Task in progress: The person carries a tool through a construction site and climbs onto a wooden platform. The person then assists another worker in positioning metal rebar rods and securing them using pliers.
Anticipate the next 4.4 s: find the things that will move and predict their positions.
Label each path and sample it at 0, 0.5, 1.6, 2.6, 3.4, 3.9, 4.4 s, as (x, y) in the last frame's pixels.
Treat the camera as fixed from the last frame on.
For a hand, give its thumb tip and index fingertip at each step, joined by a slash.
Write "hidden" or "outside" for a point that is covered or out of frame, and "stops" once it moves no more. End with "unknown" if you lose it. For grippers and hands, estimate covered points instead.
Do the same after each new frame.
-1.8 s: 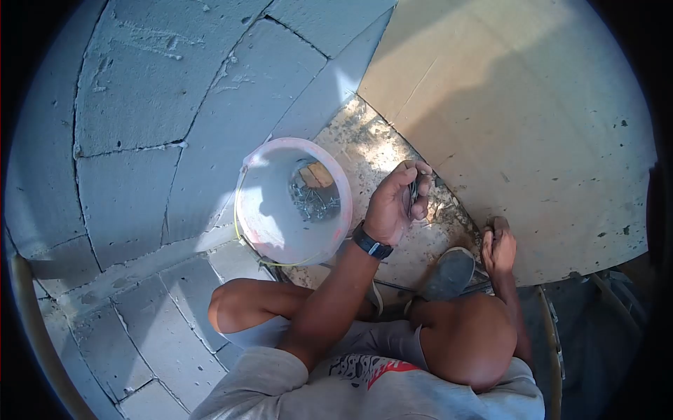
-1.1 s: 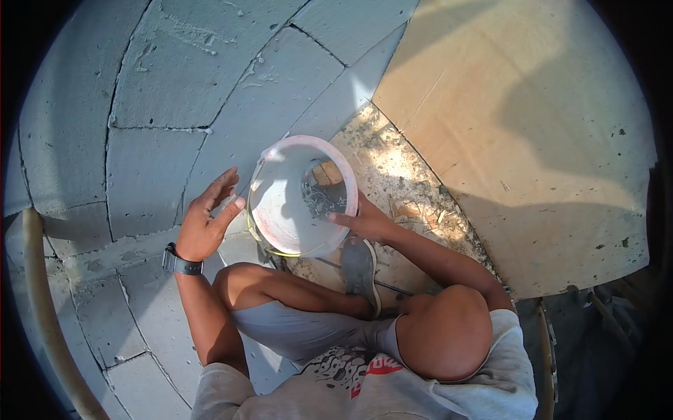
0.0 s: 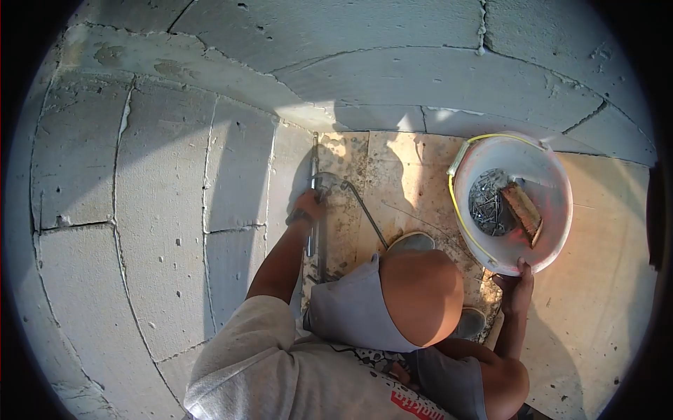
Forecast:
pale pink plastic bucket with yellow handle: (511, 204) (512, 204) (601, 373) outside outside outside hidden
left hand: (325, 202)/(316, 197) (333, 212)/(323, 207) (389, 202)/(386, 199) (588, 316)/(592, 312) outside outside unknown
right hand: (524, 259)/(515, 254) (524, 257)/(514, 252) outside/(558, 403) outside outside outside outside

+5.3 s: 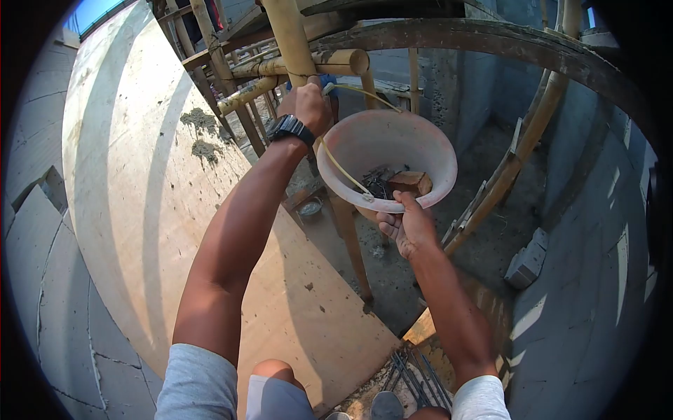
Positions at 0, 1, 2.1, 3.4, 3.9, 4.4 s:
pale pink plastic bucket with yellow handle: (386, 163) (413, 238) (379, 310) (392, 323) stops
bundle of steel rebar rods: (415, 382) (415, 382) (415, 382) (415, 382) (448, 416) outside
left hand: (323, 99)/(315, 89) (421, 206)/(415, 213) (377, 297)/(367, 290) (384, 305)/(377, 292) (418, 397)/(450, 387) (431, 392)/(438, 388)
right hand: (399, 191)/(392, 196) (428, 260)/(437, 262) (381, 307)/(382, 303) (458, 399)/(468, 396) outside outside

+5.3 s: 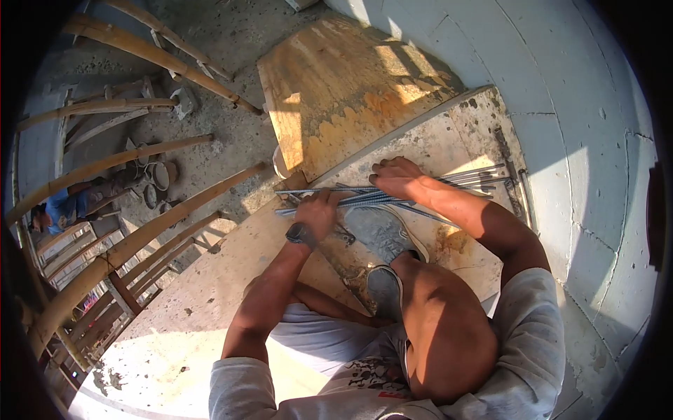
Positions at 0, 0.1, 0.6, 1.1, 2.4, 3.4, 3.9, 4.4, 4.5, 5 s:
bundle of steel rebar rods: (387, 195) (374, 194) (360, 196) (365, 191) hidden (603, 298) (591, 339) (585, 315) (586, 315) (586, 306)
left hand: (333, 212)/(336, 199) (333, 206)/(338, 192) (337, 201)/(339, 188) (337, 194)/(339, 183) (482, 218)/(465, 164) (498, 238)/(502, 211) (442, 230)/(439, 220) (442, 233)/(438, 220) (451, 237)/(447, 226) (449, 237)/(448, 228)
right hand: (383, 183)/(382, 180) (380, 180)/(380, 178) (343, 172)/(345, 161) (326, 173)/(332, 156) (426, 106)/(430, 106) (610, 269)/(590, 280) (607, 340)/(596, 343) (599, 317)/(590, 313) (598, 317)/(591, 312) (571, 297)/(566, 295)

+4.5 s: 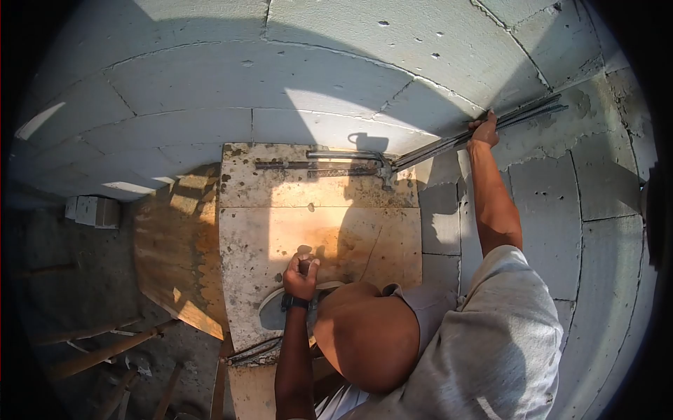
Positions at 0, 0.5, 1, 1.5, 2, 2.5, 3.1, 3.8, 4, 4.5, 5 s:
claw hammer and metal pipe tools bunch: (350, 164) (350, 164) (350, 164) (350, 164) (350, 164) (344, 163) (397, 131) (460, 159) (437, 166) stops
left hand: (318, 263)/(309, 260) (317, 264)/(309, 261) (311, 265)/(305, 262) (309, 265)/(303, 262) (310, 266)/(304, 264) (310, 268)/(305, 266) (306, 265)/(302, 263) stops
right hand: (491, 111)/(482, 119) (454, 141)/(451, 145) (404, 178)/(407, 176) (392, 193)/(393, 190) (351, 170)/(344, 151) (349, 172)/(339, 152) (383, 131)/(388, 128) (463, 142)/(463, 146) (454, 143)/(458, 150) (399, 179)/(402, 174) (364, 187)/(372, 169)

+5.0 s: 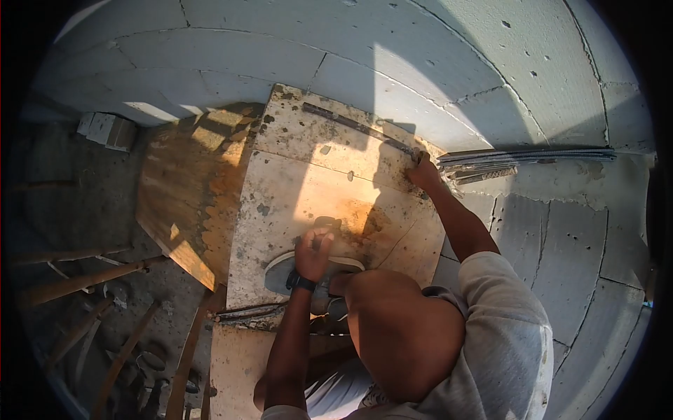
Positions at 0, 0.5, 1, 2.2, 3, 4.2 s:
long metal pliers: (250, 313) (250, 313) (250, 313) (250, 313) (261, 311) (226, 302)
left hand: (330, 237)/(325, 233) (331, 235)/(326, 231) (334, 234)/(329, 230) (304, 249)/(300, 243) (257, 321)/(246, 305) (233, 313)/(221, 311)
right hand: (409, 171)/(421, 156) (342, 121)/(345, 109) (337, 165)/(351, 151) (318, 162)/(328, 145) (287, 194)/(285, 178) (414, 170)/(418, 180)

